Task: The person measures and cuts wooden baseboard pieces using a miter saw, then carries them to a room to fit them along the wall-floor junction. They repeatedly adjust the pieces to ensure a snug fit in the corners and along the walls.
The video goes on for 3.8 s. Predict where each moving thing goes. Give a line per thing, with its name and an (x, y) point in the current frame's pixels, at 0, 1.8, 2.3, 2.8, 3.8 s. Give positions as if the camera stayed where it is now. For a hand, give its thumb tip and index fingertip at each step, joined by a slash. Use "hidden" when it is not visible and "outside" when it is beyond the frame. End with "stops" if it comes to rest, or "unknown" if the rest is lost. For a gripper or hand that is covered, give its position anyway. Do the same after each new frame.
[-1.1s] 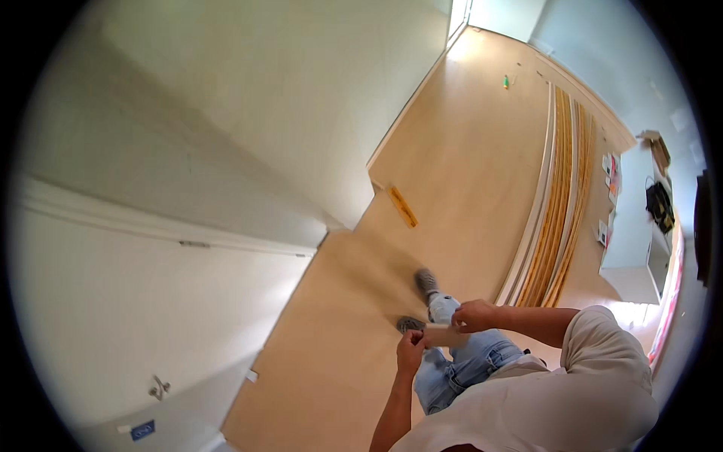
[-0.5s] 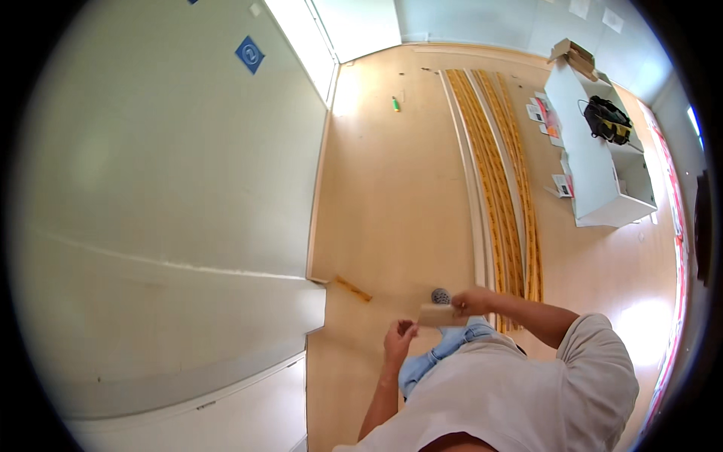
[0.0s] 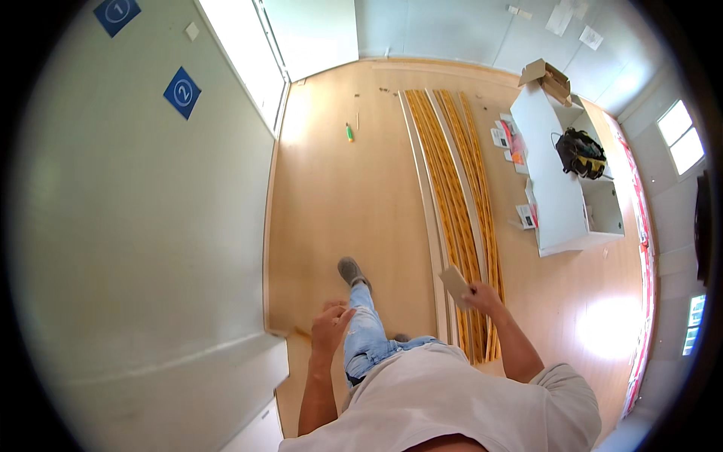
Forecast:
short baseboard piece: (456, 286) (360, 79) (307, 41) (246, 59) (197, 125)
left hand: (351, 309)/(346, 306) outside outside (244, 97)/(247, 99) (215, 147)/(218, 150)
right hand: (464, 299)/(471, 294) (362, 78)/(368, 79) (310, 40)/(313, 39) (251, 52)/(250, 53) (200, 119)/(199, 119)

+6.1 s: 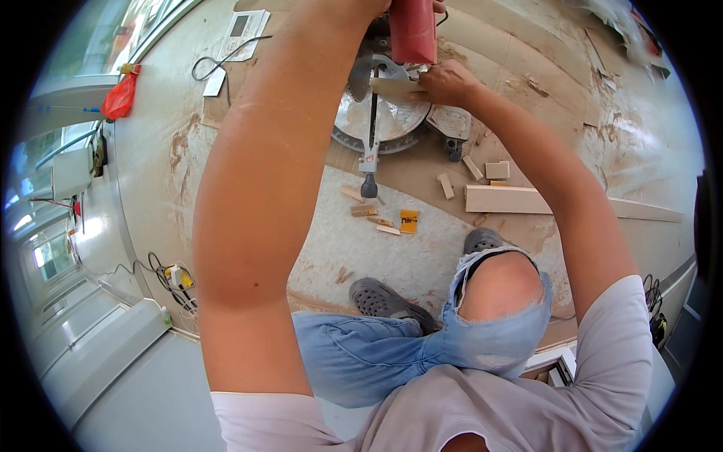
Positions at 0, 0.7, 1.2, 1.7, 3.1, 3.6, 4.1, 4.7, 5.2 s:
red miter saw: (386, 79) (388, 90) (386, 90) (369, 71) (368, 58) stops
left hand: outside outside outside (414, 106)/(400, 66) unknown

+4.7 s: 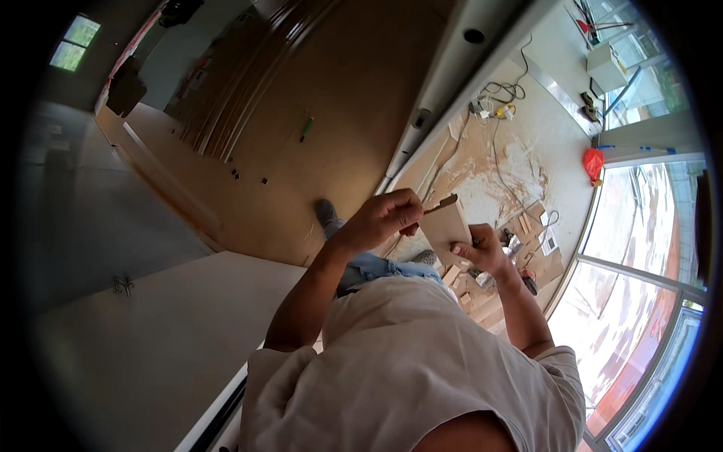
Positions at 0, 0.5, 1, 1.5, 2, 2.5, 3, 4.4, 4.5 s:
short baseboard piece: (447, 233) (357, 202) (274, 125) (306, 61) (425, 37) (425, 35) hidden hidden hidden
left hand: (419, 211)/(418, 219) (263, 130)/(263, 135) (242, 37)/(250, 38) outside outside outside outside unknown
right hand: (452, 250)/(450, 243) (318, 164)/(330, 170) (271, 51)/(279, 66) outside outside outside outside outside outside

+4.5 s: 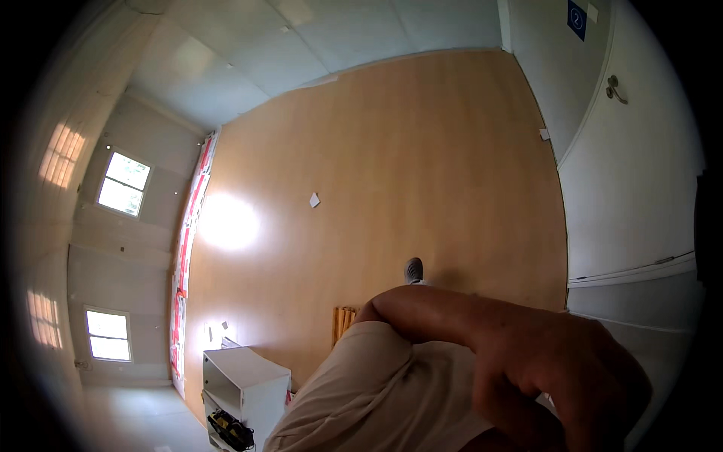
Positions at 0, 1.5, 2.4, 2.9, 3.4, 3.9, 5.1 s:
left hand: (568, 450)/(576, 440) (436, 192)/(430, 199) (395, 270)/(390, 271) (436, 280)/(429, 281) (537, 329)/(535, 328) (508, 393)/(506, 391) outside
right hand: (533, 313)/(529, 318) (454, 357)/(453, 357) (419, 396)/(417, 395) (391, 406)/(388, 404) (361, 368)/(362, 365) (390, 386)/(389, 382) outside

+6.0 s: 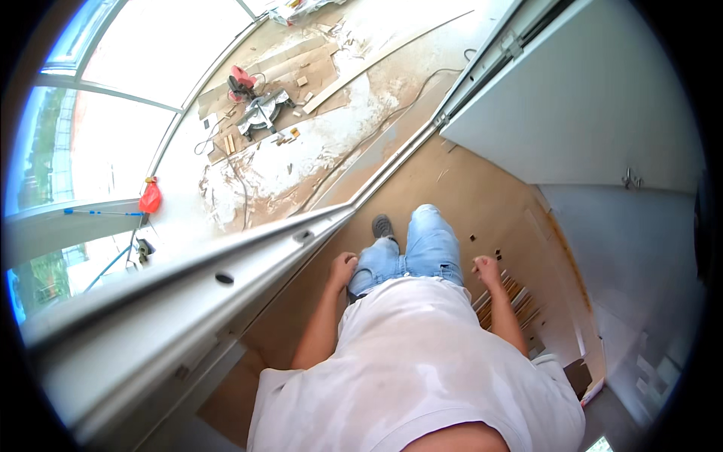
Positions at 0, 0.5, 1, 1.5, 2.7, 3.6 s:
long baseboard strip: (378, 56) (378, 56) (378, 56) (378, 56) (307, 86) (296, 86)
left hand: (357, 259)/(357, 257) (351, 209)/(353, 210) (343, 181)/(347, 183) (265, 142)/(265, 146) (280, 135)/(277, 138) (290, 115)/(291, 121)
right hand: (476, 258)/(473, 263) (481, 155)/(481, 161) (418, 72)/(423, 77) (342, 56)/(346, 58) (299, 85)/(301, 81) (291, 87)/(285, 85)

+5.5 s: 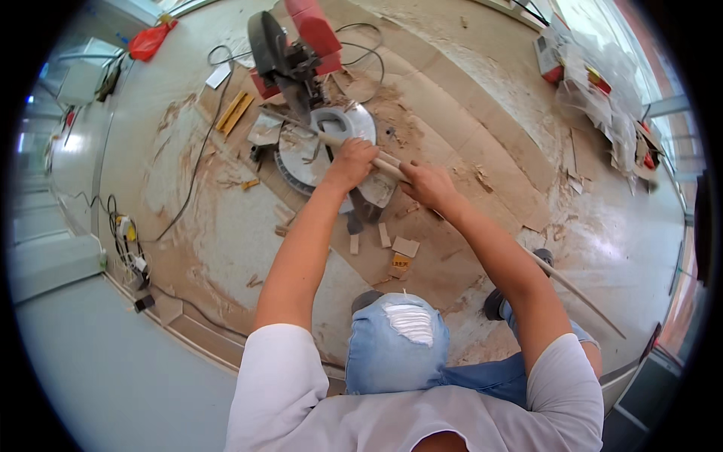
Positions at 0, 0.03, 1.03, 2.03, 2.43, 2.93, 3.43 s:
long baseboard strip: (452, 209) (445, 201) (458, 209) (437, 203) (450, 208) (480, 217) (504, 237)
red miter saw: (313, 107) (313, 107) (317, 113) (321, 122) (303, 124) (312, 132) (305, 111)
left hand: (370, 166)/(370, 159) (371, 167)/(371, 160) outside (358, 41)/(337, 32) (360, 93)/(335, 70) (380, 157)/(349, 131) (299, 20)/(289, 23)
right hand: (402, 184)/(402, 172) (399, 182)/(402, 171) (382, 174)/(389, 166) (389, 171)/(396, 162) (385, 171)/(385, 163) (382, 168)/(384, 164) (405, 202)/(416, 187)

